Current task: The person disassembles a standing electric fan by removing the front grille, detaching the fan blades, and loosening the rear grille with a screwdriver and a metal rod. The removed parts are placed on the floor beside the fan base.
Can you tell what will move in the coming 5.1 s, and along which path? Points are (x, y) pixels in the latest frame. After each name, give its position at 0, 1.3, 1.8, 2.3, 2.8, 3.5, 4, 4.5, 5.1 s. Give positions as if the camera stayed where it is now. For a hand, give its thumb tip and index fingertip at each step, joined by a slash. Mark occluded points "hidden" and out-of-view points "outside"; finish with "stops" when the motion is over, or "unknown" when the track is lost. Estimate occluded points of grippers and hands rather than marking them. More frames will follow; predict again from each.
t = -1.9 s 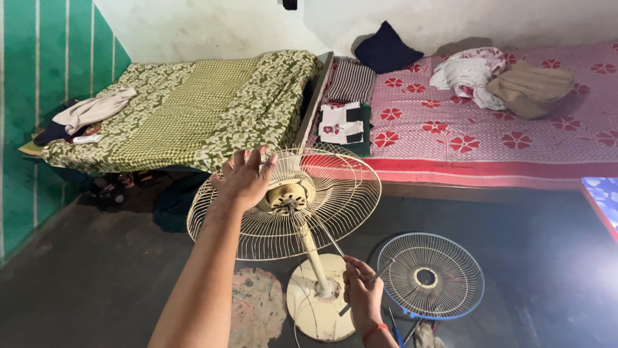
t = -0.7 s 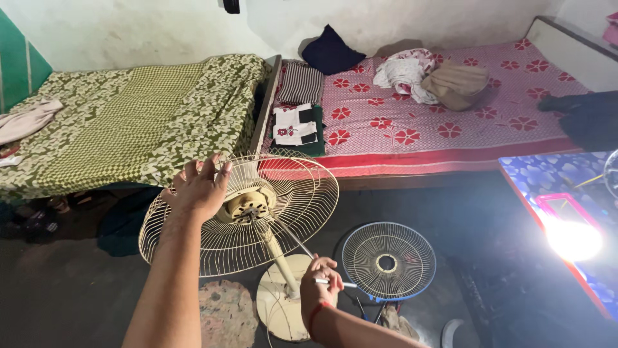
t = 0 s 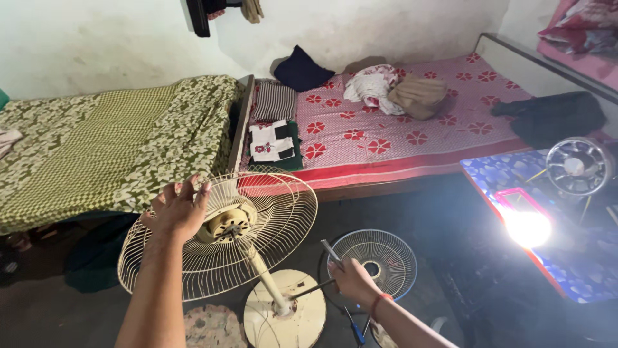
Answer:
metal T-handle socket wrench: (317, 287) (289, 270) (287, 262) (264, 264) (270, 265) (260, 264) (267, 272) stops
left hand: (208, 185)/(194, 173) (207, 184)/(193, 173) (206, 185)/(193, 173) (209, 183)/(195, 174) (215, 187)/(198, 172) (268, 264)/(264, 273) (270, 263)/(268, 270) (254, 236)/(251, 240) (261, 264)/(253, 271)
right hand: (327, 267)/(330, 282) (301, 275)/(298, 278) (297, 277)/(290, 269) (266, 305)/(268, 287) (284, 305)/(287, 300) (276, 296)/(270, 283) (280, 288)/(274, 285) (276, 290)/(274, 283) (277, 317)/(276, 308)

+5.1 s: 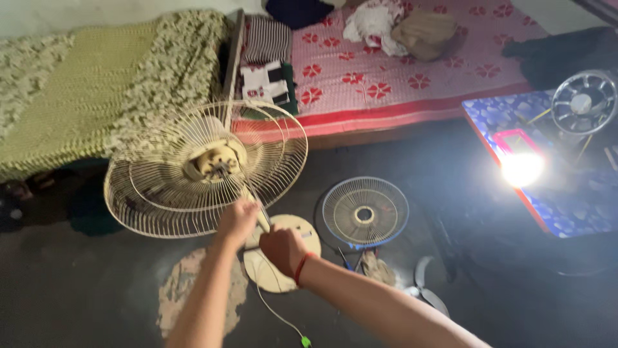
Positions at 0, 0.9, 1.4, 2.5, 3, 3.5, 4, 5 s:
metal T-handle socket wrench: (260, 208) (273, 223) (276, 215) (281, 216) (315, 256) (314, 199) (287, 190) (276, 187)
left hand: (256, 201)/(250, 208) (263, 219)/(281, 234) (241, 175)/(228, 156) (218, 184)/(205, 125) (216, 178)/(200, 116) (215, 172)/(201, 122) (214, 160)/(200, 112) (203, 168)/(198, 118)
right hand: (274, 249)/(272, 241) (288, 236)/(303, 216) (293, 250)/(288, 237) (296, 265)/(299, 257) (340, 289)/(344, 282) (311, 207)/(323, 221) (300, 187)/(289, 200) (294, 191)/(283, 197)

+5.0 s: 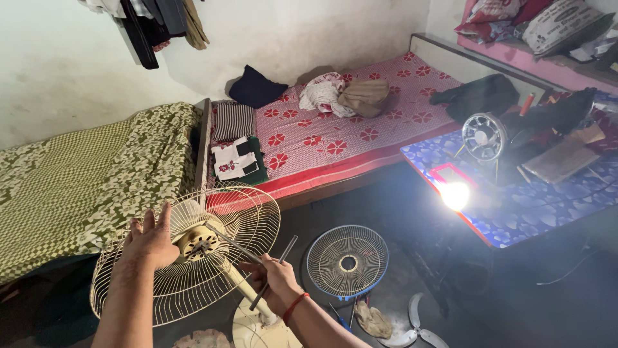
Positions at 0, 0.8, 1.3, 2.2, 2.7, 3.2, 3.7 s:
metal T-handle socket wrench: (247, 253) (242, 258) (234, 263) (225, 269) (216, 262) (222, 255) (227, 255)
left hand: (173, 248)/(165, 200) (173, 251)/(164, 200) (170, 255)/(161, 203) (190, 239)/(168, 204) (219, 268)/(219, 279) (228, 257)/(227, 266) (223, 261)/(233, 272)
right hand: (266, 254)/(255, 262) (261, 261)/(251, 267) (248, 270)/(239, 268) (239, 310)/(241, 307) (230, 303)/(229, 299) (223, 280)/(231, 279) (243, 296)/(243, 291)

